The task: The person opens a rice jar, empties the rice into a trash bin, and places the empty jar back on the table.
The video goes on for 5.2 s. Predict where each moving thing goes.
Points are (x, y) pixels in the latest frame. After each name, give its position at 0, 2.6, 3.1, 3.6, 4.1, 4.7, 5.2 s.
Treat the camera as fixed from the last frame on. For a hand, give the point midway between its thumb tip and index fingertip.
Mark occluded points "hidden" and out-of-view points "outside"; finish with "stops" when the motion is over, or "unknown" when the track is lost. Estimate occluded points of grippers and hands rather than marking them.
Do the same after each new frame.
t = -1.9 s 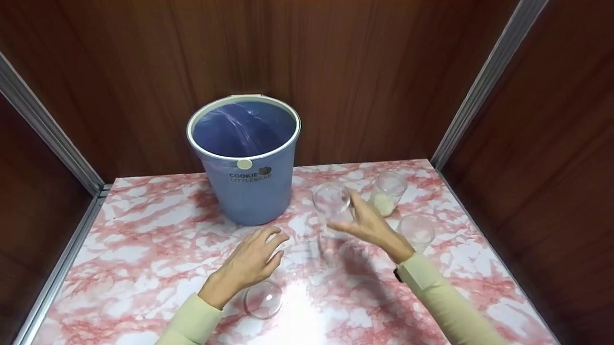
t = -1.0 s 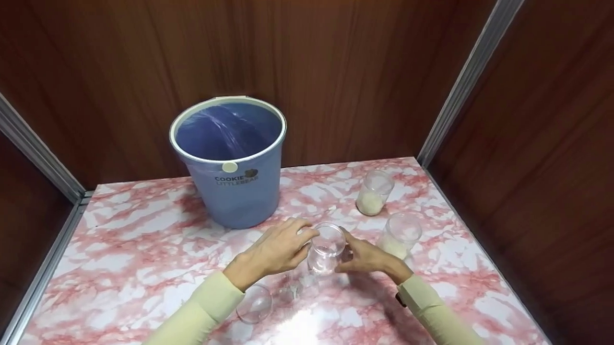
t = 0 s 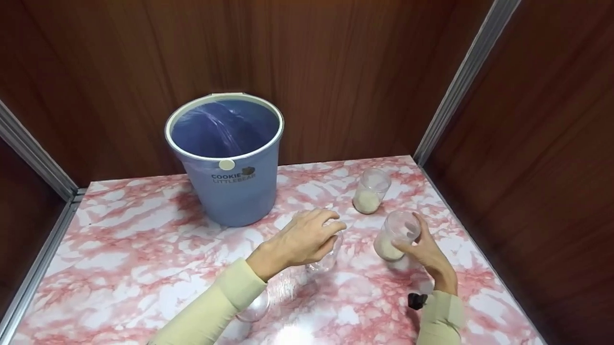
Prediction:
clear plastic rice jar: (396, 236) (342, 242) (341, 260) (338, 285) (334, 253) (350, 203) (334, 166)
clear round jar lid: (402, 225) (348, 223) (364, 264) (355, 262) (322, 232) (265, 264) (231, 272)
left hand: (346, 228) (375, 221) (384, 274) (378, 264) (345, 228) (284, 258) (253, 262)
right hand: (410, 223) (346, 225) unknown

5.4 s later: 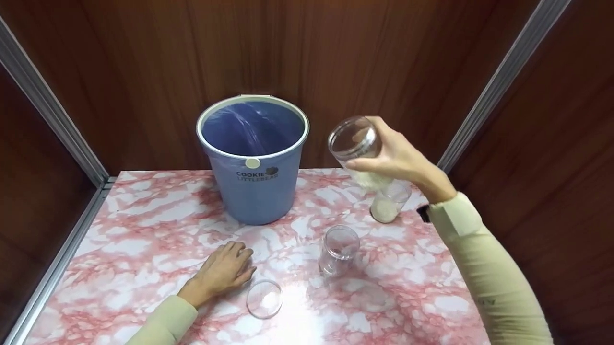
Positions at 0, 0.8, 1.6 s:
clear plastic rice jar: (360, 152) (326, 123) hidden
right hand: (356, 142) (316, 119) unknown

